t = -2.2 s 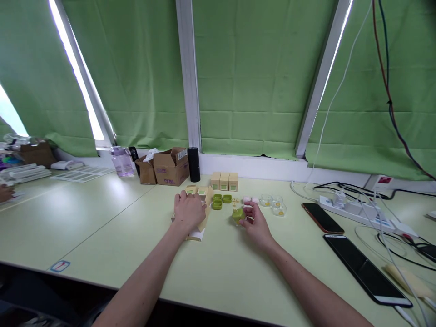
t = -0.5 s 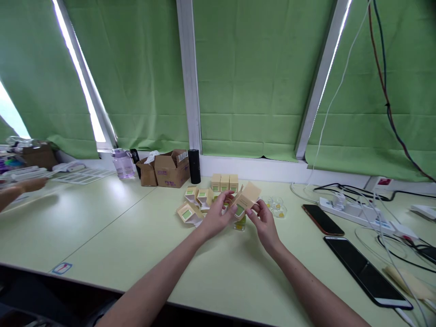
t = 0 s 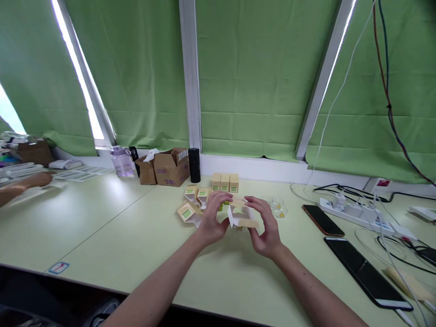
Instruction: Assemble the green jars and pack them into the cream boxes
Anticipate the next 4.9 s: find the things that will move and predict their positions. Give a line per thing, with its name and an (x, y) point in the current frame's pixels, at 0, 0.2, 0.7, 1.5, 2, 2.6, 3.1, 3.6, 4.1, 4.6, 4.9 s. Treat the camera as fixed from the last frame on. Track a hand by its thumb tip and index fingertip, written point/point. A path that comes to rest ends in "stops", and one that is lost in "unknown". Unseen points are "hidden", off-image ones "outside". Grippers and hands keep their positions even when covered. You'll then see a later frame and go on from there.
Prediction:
cream box with green label: (242, 214) (239, 210) (236, 208) (234, 204) (239, 203) (238, 205) (239, 206) (243, 204) (240, 206) (238, 208) (237, 208)
left hand: (232, 215)/(233, 203) (227, 215)/(232, 212) (231, 215)/(226, 199) (229, 204)/(223, 196) (231, 212)/(232, 201) (234, 212)/(233, 202) (235, 212)/(235, 204) (237, 221)/(238, 198) (237, 219)/(235, 198) (235, 214)/(232, 200) (234, 214)/(231, 201)
right hand: (249, 224)/(247, 206) (245, 228)/(248, 213) (253, 218)/(257, 202) (247, 216)/(241, 204) (250, 212)/(245, 201) (246, 216)/(244, 201) (244, 214)/(243, 203) (248, 210)/(248, 199) (248, 212)/(246, 200) (248, 214)/(243, 201) (247, 216)/(243, 203)

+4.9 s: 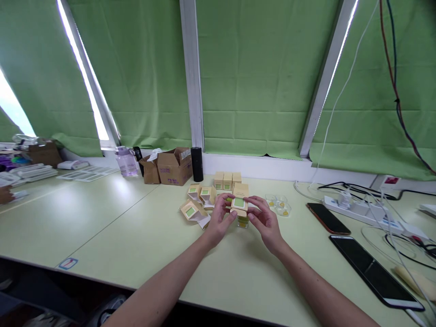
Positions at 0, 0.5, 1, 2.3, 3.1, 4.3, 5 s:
clear jar with green lid: (243, 223) (243, 223) (243, 223) (243, 223) (251, 216) (254, 215) (245, 206)
cream box with green label: (240, 205) (239, 205) (239, 204) (230, 195) (234, 211) (239, 220) (242, 226)
left hand: (237, 211)/(234, 198) (237, 211)/(234, 199) (237, 210)/(233, 199) (234, 206)/(228, 192) (229, 215)/(228, 203) (229, 211)/(233, 201) (230, 218)/(238, 202)
right hand: (250, 213)/(246, 200) (248, 216)/(245, 201) (246, 215)/(245, 201) (244, 221)/(242, 199) (255, 221)/(252, 211) (258, 219)/(255, 210) (251, 211)/(251, 200)

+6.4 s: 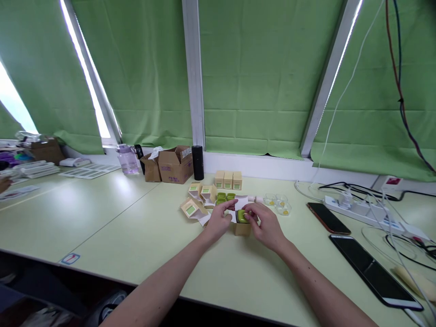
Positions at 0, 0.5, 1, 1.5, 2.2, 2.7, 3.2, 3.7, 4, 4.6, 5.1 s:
left hand: (230, 219)/(238, 201) (230, 218)/(237, 201) (230, 218)/(237, 201) (231, 211)/(237, 201) (239, 213)/(236, 203) (237, 214)/(236, 203) (237, 214)/(236, 203) (238, 213)/(236, 203) (238, 213)/(236, 203) (237, 213)/(234, 202) (236, 216)/(238, 211)
right hand: (249, 216)/(245, 216) (246, 214)/(243, 219) (248, 213)/(243, 218) (255, 204)/(255, 205) (253, 208)/(254, 205) (253, 211)/(254, 205) (253, 213)/(254, 205) (247, 214)/(250, 207) stops

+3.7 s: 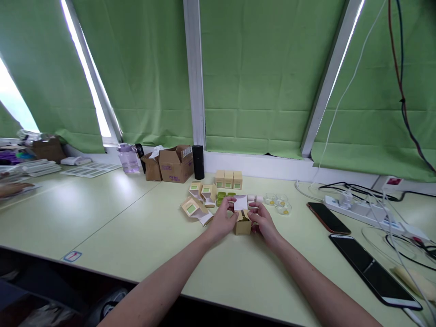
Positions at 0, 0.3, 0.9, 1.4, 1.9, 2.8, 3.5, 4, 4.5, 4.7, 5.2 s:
left hand: (238, 212)/(236, 202) (238, 212)/(236, 202) (237, 213)/(234, 202) (237, 215)/(238, 211) (236, 215)/(238, 213) (237, 220)/(239, 220) (237, 222)/(239, 223) (237, 221)/(239, 225) (228, 212)/(236, 211) (227, 213)/(233, 216) (227, 214)/(238, 207)
right hand: (247, 213)/(250, 206) (246, 214)/(249, 207) (246, 214)/(248, 207) (246, 215)/(249, 207) (250, 214)/(248, 209) (250, 220)/(250, 221) (253, 223)/(253, 225) (253, 225)/(254, 226) (255, 224)/(250, 214) (257, 217)/(253, 208) (254, 225)/(249, 212)

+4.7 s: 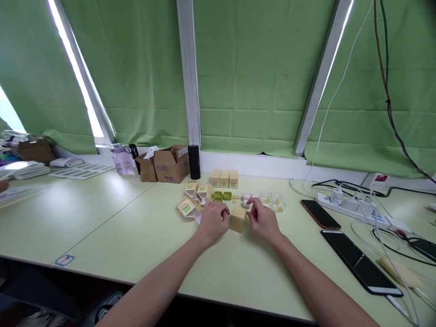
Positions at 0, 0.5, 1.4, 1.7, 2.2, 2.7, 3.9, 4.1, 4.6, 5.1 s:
cream box with green label: (238, 219) (238, 218) (239, 216) (239, 215) (239, 213) (247, 183) (242, 178) stops
left hand: (223, 212)/(228, 215) (222, 213)/(234, 206) (225, 218)/(231, 220) (224, 218)/(229, 219) (222, 218)/(228, 219) (225, 220)/(231, 221) (227, 221)/(233, 221) (226, 222)/(233, 222) (227, 223)/(233, 223) (224, 217)/(230, 219)
right hand: (252, 215)/(248, 207) (249, 223)/(244, 211) (255, 217)/(252, 213) (252, 208)/(251, 206) (244, 214)/(243, 203) (250, 185)/(248, 178) (246, 187)/(243, 183) (243, 187)/(243, 183) (243, 202)/(241, 203) (241, 223)/(238, 220)

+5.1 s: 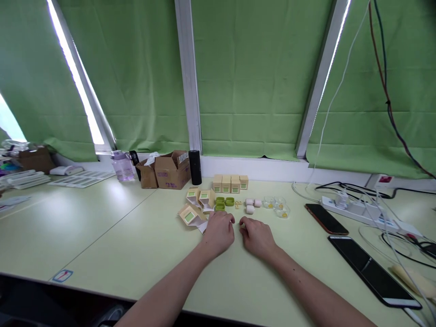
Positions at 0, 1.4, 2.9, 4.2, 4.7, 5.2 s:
green jar lid: (219, 207) (237, 210) (243, 212) (245, 211) (244, 215) (231, 205)
left hand: (228, 224)/(234, 225) (227, 216)/(231, 221) (239, 214)/(237, 207) (235, 212)/(237, 210) (236, 220)/(244, 207) (233, 214)/(231, 200)
right hand: (245, 230)/(242, 227) (246, 221)/(245, 207) (249, 221)/(247, 206) (247, 220)/(247, 207) (247, 219)/(246, 212) (250, 219)/(243, 217)

